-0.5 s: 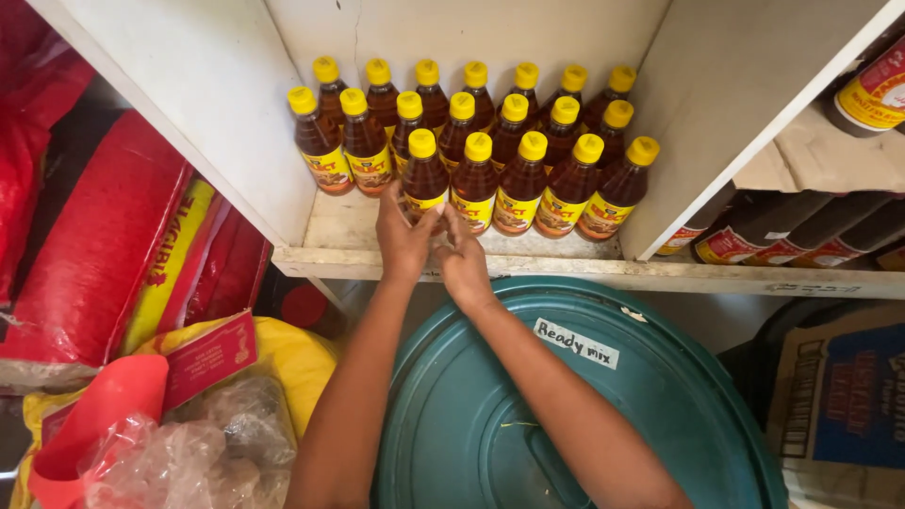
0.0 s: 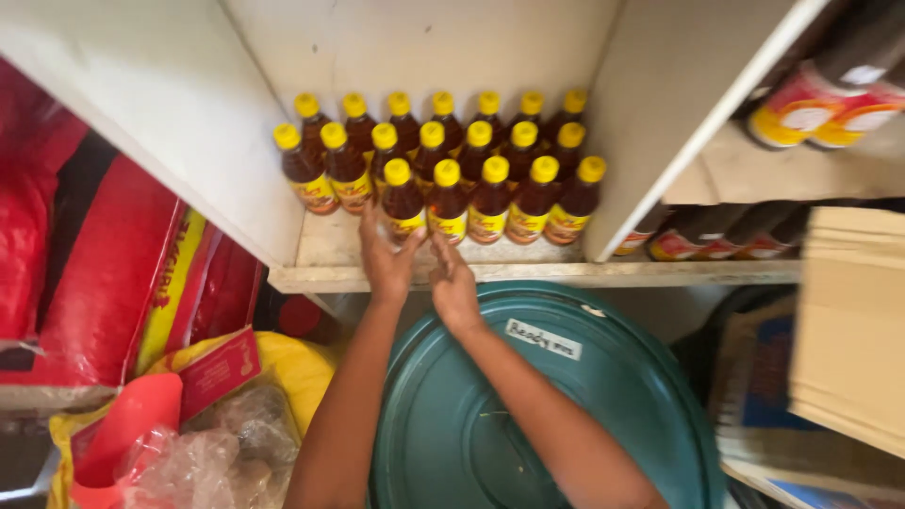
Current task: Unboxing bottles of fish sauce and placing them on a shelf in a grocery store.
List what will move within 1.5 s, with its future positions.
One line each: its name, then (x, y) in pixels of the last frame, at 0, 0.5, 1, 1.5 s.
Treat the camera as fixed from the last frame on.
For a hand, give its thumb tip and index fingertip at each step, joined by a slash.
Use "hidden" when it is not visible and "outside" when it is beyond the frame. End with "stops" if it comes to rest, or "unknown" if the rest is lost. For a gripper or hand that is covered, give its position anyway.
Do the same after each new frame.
left hand: (420, 230)/(368, 201) (497, 432)/(494, 404) outside outside
right hand: (436, 274)/(437, 232) (513, 436)/(514, 404) outside outside

